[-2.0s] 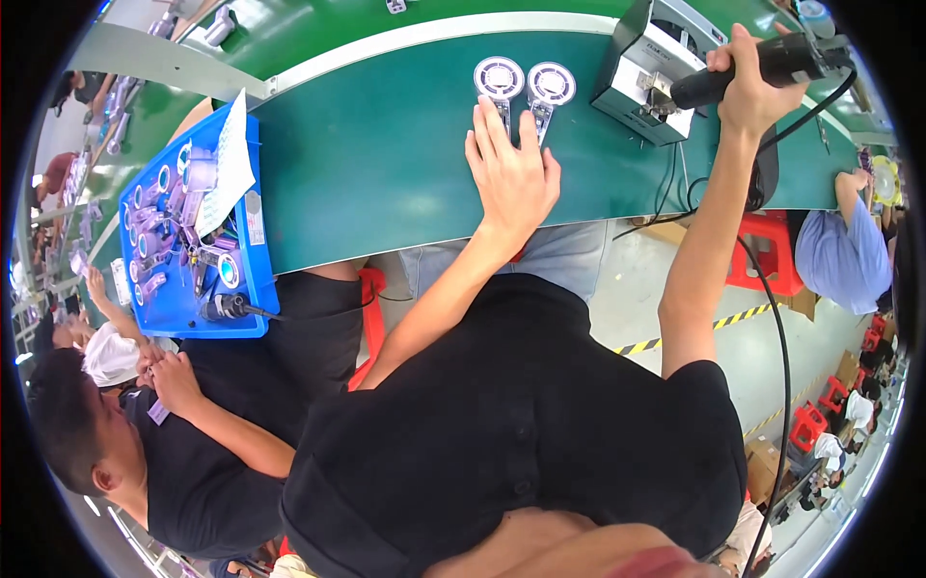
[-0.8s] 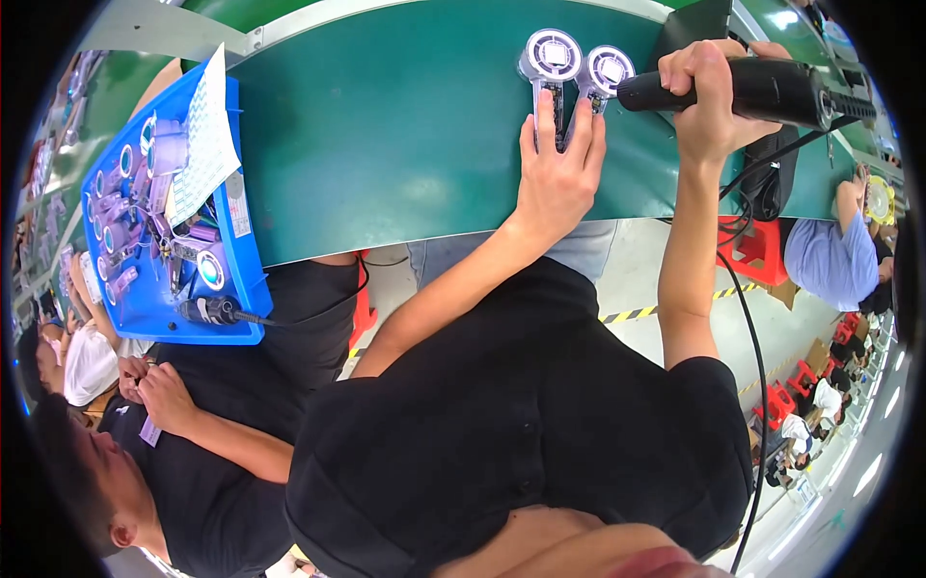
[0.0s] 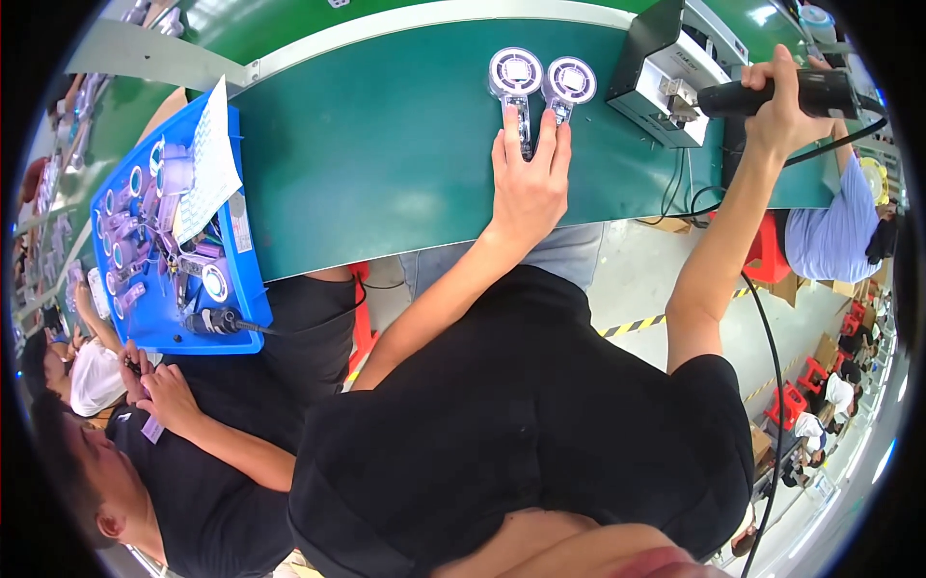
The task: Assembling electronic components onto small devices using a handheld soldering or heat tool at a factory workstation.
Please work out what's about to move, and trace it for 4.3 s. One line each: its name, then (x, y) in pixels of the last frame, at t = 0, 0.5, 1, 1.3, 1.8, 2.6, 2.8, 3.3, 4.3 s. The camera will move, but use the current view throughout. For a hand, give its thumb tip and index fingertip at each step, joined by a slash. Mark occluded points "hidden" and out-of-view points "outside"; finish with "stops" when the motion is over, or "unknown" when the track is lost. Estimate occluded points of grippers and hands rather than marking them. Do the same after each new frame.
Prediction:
black electric screwdriver: (778, 95) (755, 94) (665, 63) (649, 57) (617, 84) (701, 281) (686, 267) (693, 240) (738, 82)
purple handheld fan body: hidden hidden hidden hidden hidden outside outside outside (321, 130)
purple handheld fan body: hidden hidden hidden hidden hidden outside outside outside (361, 112)
left hand: (551, 163)/(561, 127) (552, 166)/(562, 128) (555, 161)/(563, 127) (556, 162)/(561, 128) (559, 170)/(564, 128) outside outside outside (531, 179)/(510, 126)
right hand: (772, 47)/(803, 54) (761, 51)/(779, 47) (627, 27)/outside (604, 23)/outside (609, 18)/(619, 41) (700, 259)/(729, 249) (680, 247)/(707, 234) (679, 221)/(708, 210) (769, 22)/(772, 40)

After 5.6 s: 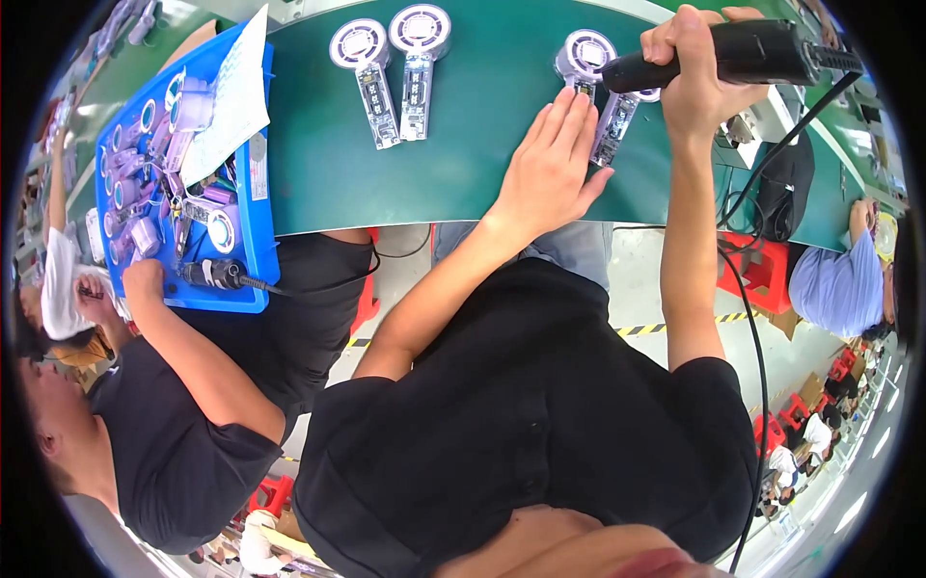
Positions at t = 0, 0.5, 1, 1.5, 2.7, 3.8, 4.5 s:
black electric screwdriver: (712, 56) (821, 140) (777, 108) (692, 45) (808, 120) (771, 179) (820, 132)
purple handheld fan body: (582, 81) (582, 81) (582, 81) hidden (596, 93) stops
purple handheld fan body: (622, 110) (622, 110) (622, 110) (622, 110) (638, 93) stops
right hand: (754, 57)/(749, 28) (835, 97)/(852, 111) (811, 78)/(816, 71) (667, 7)/outside (832, 86)/(862, 107) (776, 155)/(827, 157) unknown

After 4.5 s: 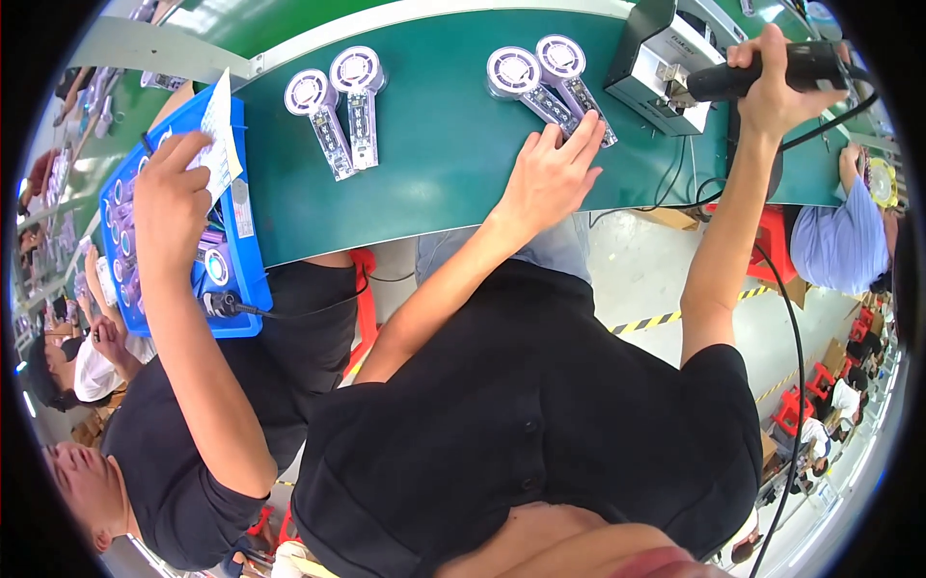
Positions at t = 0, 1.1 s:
black electric screwdriver: (764, 72) (703, 158)
right hand: (760, 29)/(819, 39) (694, 146)/(674, 129)

